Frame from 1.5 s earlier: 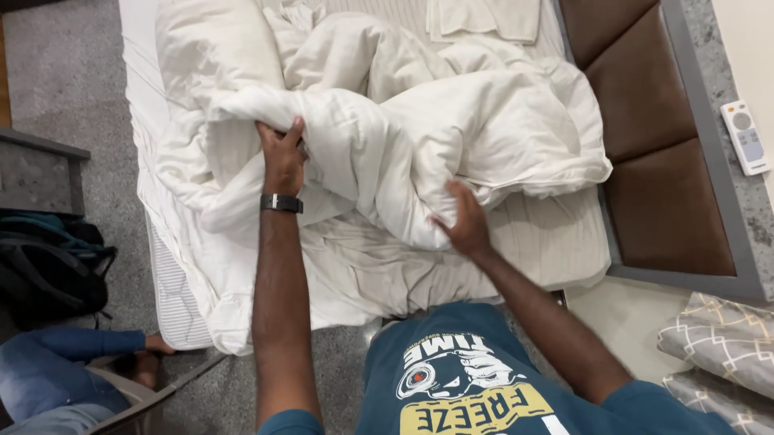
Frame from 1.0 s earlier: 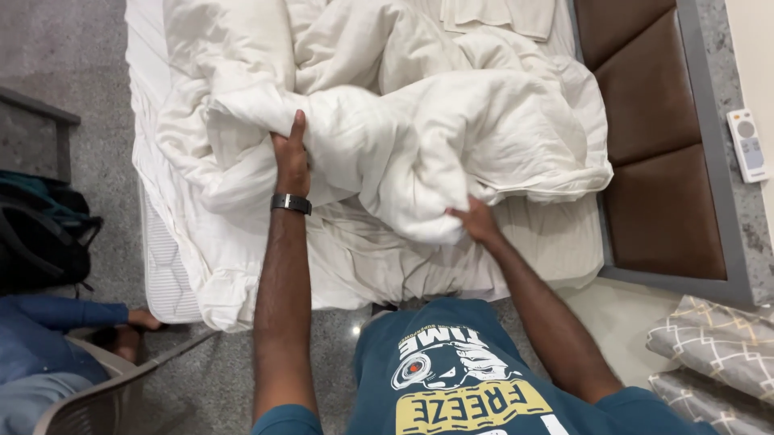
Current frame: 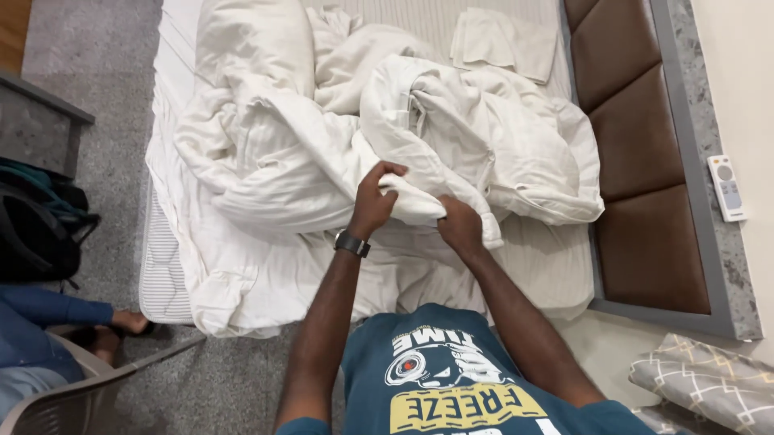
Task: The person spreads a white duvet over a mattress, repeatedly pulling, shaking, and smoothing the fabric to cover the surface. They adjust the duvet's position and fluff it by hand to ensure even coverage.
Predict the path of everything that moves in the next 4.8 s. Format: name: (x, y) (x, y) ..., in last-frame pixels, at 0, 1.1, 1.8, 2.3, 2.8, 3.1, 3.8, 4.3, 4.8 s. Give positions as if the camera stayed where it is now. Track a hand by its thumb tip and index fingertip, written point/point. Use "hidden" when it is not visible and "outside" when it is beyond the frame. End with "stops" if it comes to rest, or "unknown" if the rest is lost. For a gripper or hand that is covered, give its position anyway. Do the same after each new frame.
white duvet: (381, 133) (387, 153) (382, 171) (384, 169) (384, 160) (386, 165) (374, 174) (377, 167) (378, 162)
left hand: (392, 195)/(401, 174) (398, 199)/(388, 183) (376, 223)/(355, 195) (312, 238)/(304, 228) (397, 261)/(411, 240) (347, 312)/(363, 302) (252, 267)/(219, 258) (350, 185)/(306, 154) (316, 165)/(308, 158)
right hand: (440, 216)/(434, 202) (544, 203)/(547, 178) (424, 301)/(405, 283) (488, 271)/(483, 254) (422, 248)/(428, 215) (395, 262)/(390, 253) (450, 188)/(450, 179) (425, 282)/(429, 269) (516, 183)/(557, 157)

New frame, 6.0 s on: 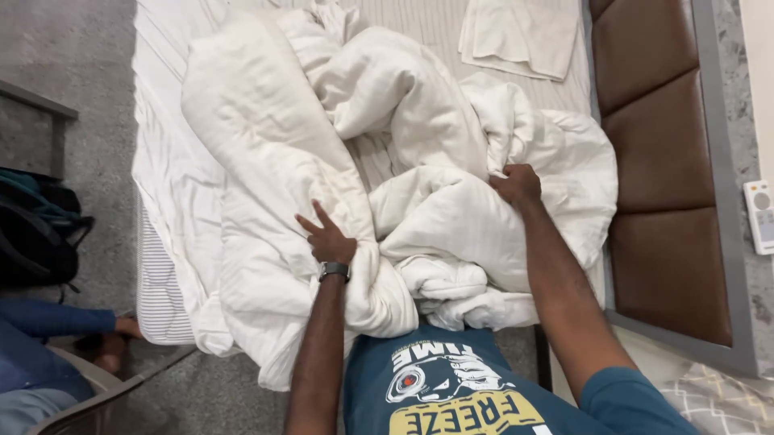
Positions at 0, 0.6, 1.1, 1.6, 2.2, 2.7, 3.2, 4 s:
white duvet: (381, 187) (381, 190) (440, 120) (418, 111) (396, 163) (392, 173) (404, 163) (392, 159)
left hand: (349, 242)/(314, 200) (386, 156)/(339, 148) outside outside (379, 304)/(322, 292) (357, 292)/(332, 271) (265, 22)/(237, 13) (365, 293)/(356, 283)
right hand: (488, 179)/(502, 175) (469, 296)/(481, 287) (662, 47)/(679, 36) (649, 14)/(642, 23) (480, 287)/(490, 277) (444, 280)/(437, 254) (644, 93)/(661, 87) (491, 296)/(497, 294)

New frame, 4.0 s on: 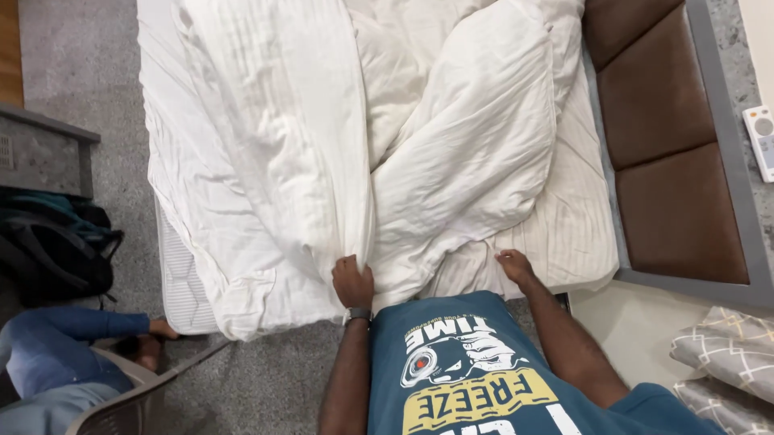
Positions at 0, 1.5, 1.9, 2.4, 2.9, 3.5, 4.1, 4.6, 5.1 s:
left hand: (368, 266)/(358, 257) (419, 231)/(393, 215) (391, 216)/(372, 226) (411, 216)/(404, 185) (415, 210)/(418, 200) (383, 195)/(385, 190) (355, 204)/(347, 200) (431, 236)/(425, 185) (457, 230)/(452, 221)
right hand: (493, 257)/(500, 255) (402, 213)/(398, 204) (452, 216)/(445, 209) (450, 197)/(448, 186) (479, 198)/(487, 186) (502, 186)/(503, 196) (524, 143)/(531, 148) (435, 250)/(435, 233) (460, 218)/(462, 183)

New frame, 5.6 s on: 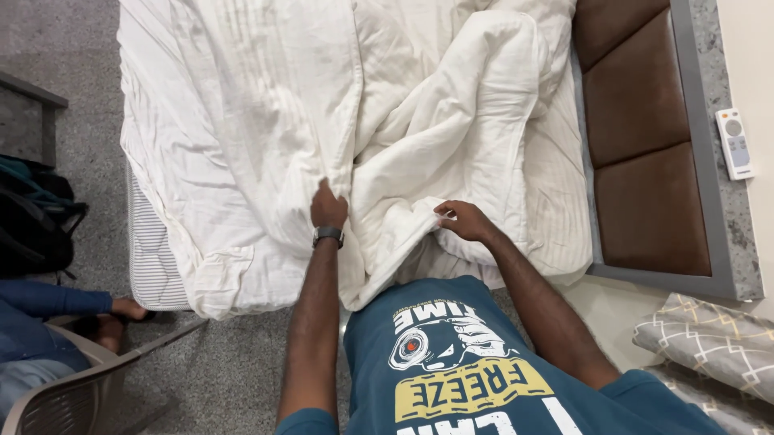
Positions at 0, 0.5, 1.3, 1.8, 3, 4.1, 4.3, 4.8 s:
white duvet: (369, 133) (380, 135) (369, 138) (361, 149) (367, 144) (377, 128) stops
left hand: (345, 198)/(327, 180) (382, 246)/(382, 225) (371, 183)/(356, 185) (345, 212)/(339, 206) (323, 219)/(321, 190) (329, 195)/(300, 159) (330, 218)/(313, 178) (318, 180)/(309, 149)
right hand: (440, 224)/(438, 211) (431, 218)/(431, 210) (368, 210)/(376, 203) (366, 228)/(359, 229) (362, 208)/(361, 208) (402, 215)/(402, 206) (449, 235)/(451, 221) (439, 220)/(443, 215)

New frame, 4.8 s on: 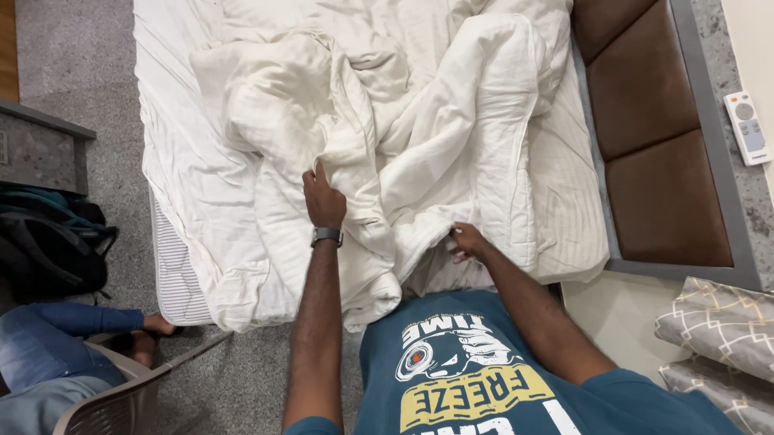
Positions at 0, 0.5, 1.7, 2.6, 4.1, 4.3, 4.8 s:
white duvet: (381, 139) (373, 137) (362, 128) (371, 127) (379, 125) (385, 124) (387, 128)
left hand: (329, 194)/(319, 164) (346, 146)/(315, 95) (399, 151)/(367, 107) (428, 142)/(422, 131) (402, 168)/(401, 116) (404, 171)/(400, 119) (400, 165)/(392, 118)
right hand: (450, 228)/(455, 222) (431, 158)/(430, 154) (415, 207)/(437, 192) (430, 161)/(420, 173) (528, 240)/(553, 243) (530, 243)/(549, 243) (544, 191)/(554, 179)

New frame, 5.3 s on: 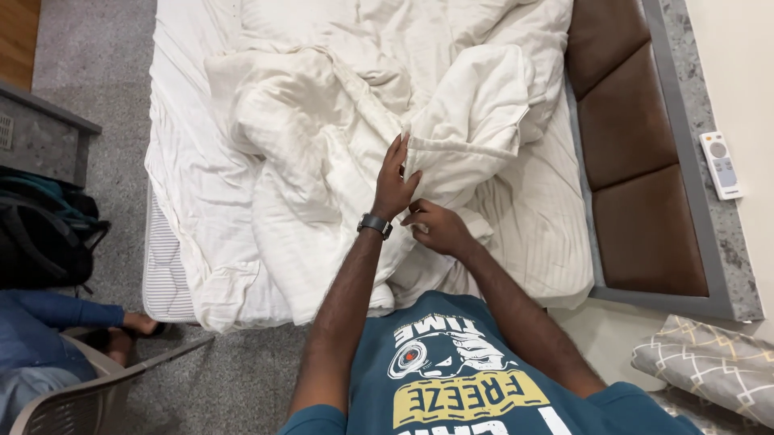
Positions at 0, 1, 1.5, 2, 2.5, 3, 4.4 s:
white duvet: (387, 139) (381, 138) (384, 137) (407, 137) (392, 148) stops
left hand: (419, 172)/(407, 135) (431, 190)/(446, 161) (404, 316)/(397, 285) (266, 269)/(240, 262) (169, 263)/(171, 235) (415, 223)/(394, 188) (401, 225)/(410, 216)
right hand: (413, 229)/(407, 224) (438, 168)/(434, 154) (469, 129)/(469, 117) (709, 41)/(693, 31) (704, 18)/(675, 18) (435, 166)/(433, 155) (481, 191)/(505, 178)

